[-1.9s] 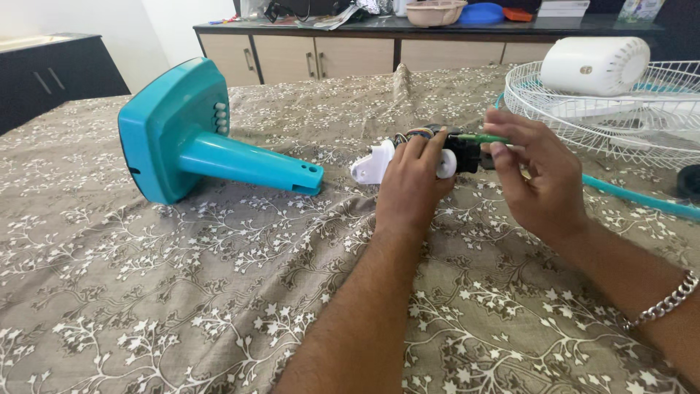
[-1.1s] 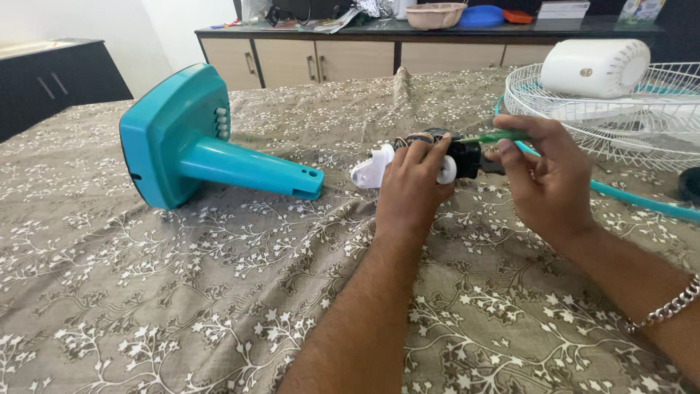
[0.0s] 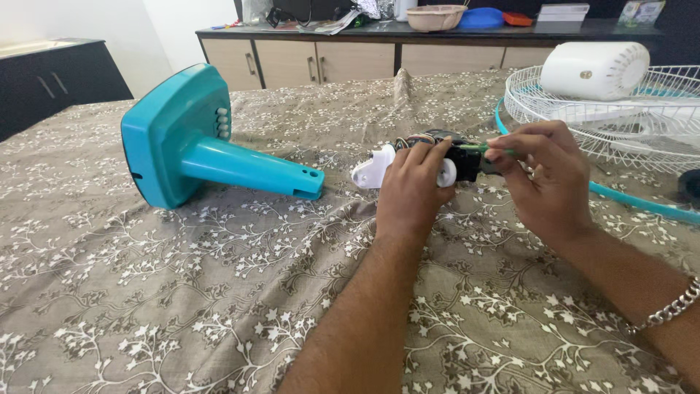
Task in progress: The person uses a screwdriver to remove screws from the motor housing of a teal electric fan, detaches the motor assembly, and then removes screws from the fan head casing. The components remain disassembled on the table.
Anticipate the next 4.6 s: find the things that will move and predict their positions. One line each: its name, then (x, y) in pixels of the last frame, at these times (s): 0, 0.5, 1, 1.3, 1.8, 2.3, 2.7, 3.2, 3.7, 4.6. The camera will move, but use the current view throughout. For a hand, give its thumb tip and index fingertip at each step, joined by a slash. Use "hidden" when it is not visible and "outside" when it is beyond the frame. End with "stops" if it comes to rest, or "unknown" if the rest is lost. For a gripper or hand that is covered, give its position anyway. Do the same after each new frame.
green-handled screwdriver: (486, 149) (476, 163) (489, 158) (488, 160) (485, 160) (484, 162) (484, 158) (479, 157) (468, 152) (485, 149)
right hand: (492, 149)/(491, 134) (467, 180)/(467, 152) (477, 169)/(489, 152) (476, 173)/(486, 154) (478, 171)/(488, 150) (473, 173)/(488, 156) (473, 167)/(485, 151) (475, 168)/(473, 149) (474, 166)/(472, 150) (480, 157)/(498, 129)

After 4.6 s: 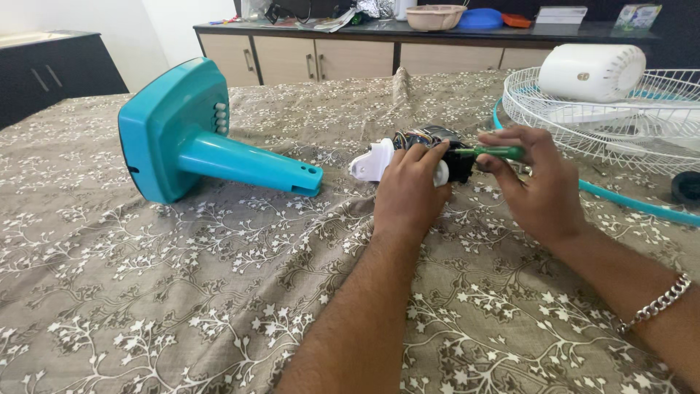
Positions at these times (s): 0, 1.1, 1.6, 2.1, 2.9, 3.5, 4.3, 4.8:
green-handled screwdriver: (488, 151) (486, 158) (485, 157) (484, 151) (470, 157) (477, 155) (480, 152) (474, 152)
right hand: (483, 159)/(500, 132) (482, 167)/(489, 153) (482, 167)/(489, 154) (485, 163)/(496, 148) (480, 181)/(471, 167) (481, 168)/(482, 148) (486, 168)/(485, 146) (490, 167)/(484, 146)

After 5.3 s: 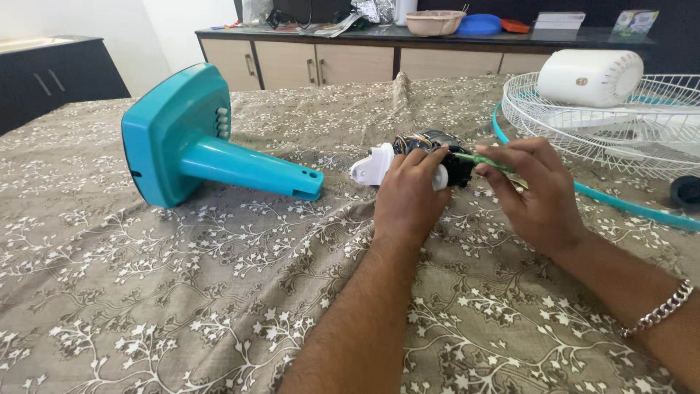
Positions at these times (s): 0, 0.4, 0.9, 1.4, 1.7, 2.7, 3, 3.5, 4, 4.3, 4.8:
green-handled screwdriver: (481, 161) (471, 159) (487, 162) (483, 158) (472, 157) (487, 160) (513, 156) (510, 162) (503, 167) (503, 170) (494, 160)
left hand: (443, 194)/(446, 143) (444, 197)/(445, 147) (445, 193)/(446, 145) (446, 197)/(446, 146) (444, 197)/(445, 145) (445, 200)/(445, 146) (446, 197)/(449, 142) (460, 202)/(451, 152) (468, 174)/(445, 155) (459, 168)/(443, 155) (453, 169)/(441, 159)
right hand: (481, 173)/(482, 150) (478, 173)/(475, 156) (482, 174)/(494, 139) (485, 171)/(490, 151) (481, 177)/(482, 159) (483, 173)/(487, 150) (504, 163)/(501, 152) (495, 166)/(492, 165) (486, 170)/(488, 164) (480, 172)/(486, 168) (476, 165)/(469, 158)

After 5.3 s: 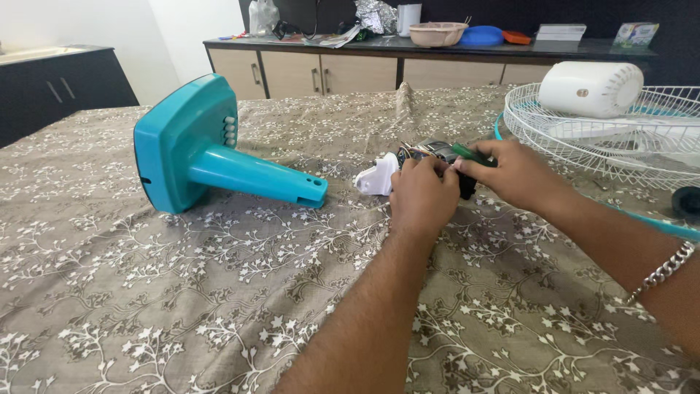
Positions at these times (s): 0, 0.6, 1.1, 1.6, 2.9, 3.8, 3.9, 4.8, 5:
green-handled screwdriver: (472, 156) (488, 148) (545, 175) (563, 182) (480, 186) (494, 183) (495, 184) (502, 178) (488, 185)
fan motor assembly with white bracket: (435, 164) (435, 165) (435, 165) (436, 169) (433, 169) (443, 143) (445, 146) (450, 167) (442, 169)
left hand: (453, 171)/(442, 171) (466, 174)/(464, 158) (459, 188)/(451, 155) (397, 182)/(375, 144) (404, 185)/(362, 174) (391, 160)/(383, 147) (394, 162)/(384, 152) (357, 166)/(341, 162) (305, 168)/(264, 170)
right hand: (461, 168)/(466, 163) (475, 160)/(472, 171) (542, 197)/(546, 190) (553, 203)/(554, 184) (454, 201)/(464, 183) (470, 189)/(482, 168) (469, 189)/(480, 164) (479, 183)/(480, 179) (468, 191)/(476, 184)

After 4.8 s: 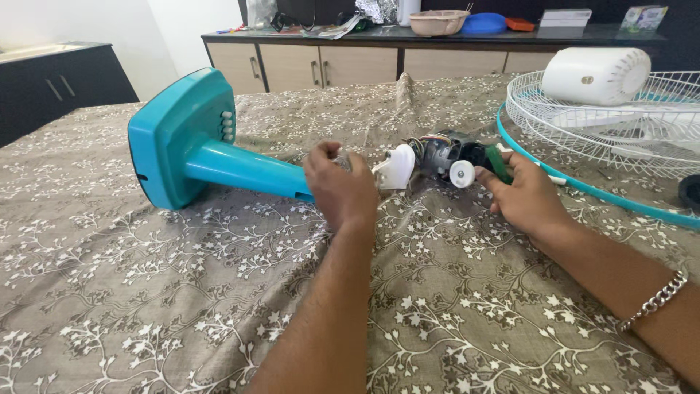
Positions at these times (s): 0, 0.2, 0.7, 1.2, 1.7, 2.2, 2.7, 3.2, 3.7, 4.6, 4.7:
green-handled screwdriver: (500, 166) (485, 174) (482, 176) (506, 160) (536, 133) (571, 136) (560, 138) (544, 137) (519, 143) (547, 157) (537, 152)
fan motor assembly with white bracket: (446, 156) (439, 158) (428, 161) (436, 168) (436, 168) (426, 170) (419, 164) (283, 159) (230, 178) stops
teal fan base with stand: (203, 147) (203, 147) (207, 143) (326, 93) (434, 53) (494, 49) (474, 63) (423, 85) (374, 155) (412, 90) (431, 98)
left hand: (353, 158)/(336, 153) (300, 160)/(258, 163) (291, 153)/(241, 176) (385, 144)/(342, 136) (491, 124)/(428, 95) (488, 144)/(427, 132) (460, 154)/(422, 128) (321, 144)/(287, 138) (275, 144)/(215, 126) (342, 70)/(343, 79) (371, 83)/(357, 91)
right hand: (476, 172)/(478, 168) (466, 180)/(474, 173) (457, 179)/(461, 175) (479, 163)/(473, 148) (520, 126)/(511, 152) (553, 120)/(540, 145) (541, 130)/(535, 146) (526, 136)/(516, 151) (507, 146)/(505, 162) (554, 140)/(533, 141) (556, 130)/(537, 149)

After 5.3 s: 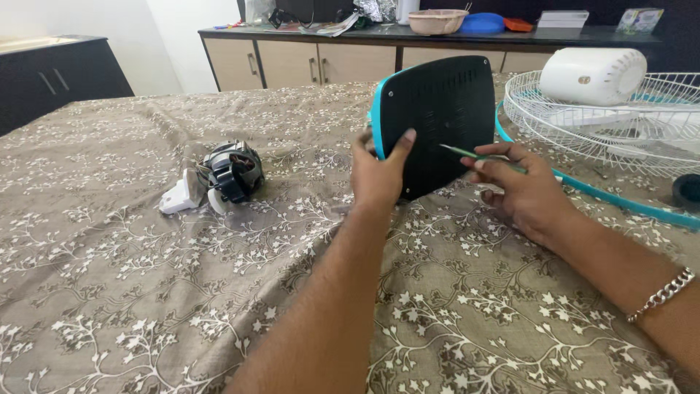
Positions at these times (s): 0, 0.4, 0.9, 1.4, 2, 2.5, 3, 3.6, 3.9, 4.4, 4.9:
green-handled screwdriver: (481, 158) (454, 199) (457, 184) (446, 197) (449, 198) (458, 197) (454, 204) stops
teal fan base with stand: (433, 126) (438, 122) (403, 100) (413, 99) (405, 105) (416, 101) (418, 101) (423, 104) (419, 111) (414, 111) (440, 105)
left hand: (409, 138)/(374, 141) (420, 158)/(385, 149) (406, 154)/(371, 141) (400, 146)/(375, 138) (403, 154)/(369, 150) (417, 162)/(378, 144) (418, 163)/(377, 146) (422, 161)/(389, 145) (425, 161)/(391, 151) (422, 160)/(389, 151) (433, 166)/(400, 143)
right hand: (483, 165)/(479, 155) (447, 210)/(452, 197) (467, 172)/(460, 190) (451, 194)/(430, 206) (454, 193)/(438, 207) (465, 187)/(441, 205) (457, 193)/(435, 210) (449, 207)/(453, 199) (451, 199)/(457, 202) (450, 205)/(450, 196) (450, 207)/(448, 199)

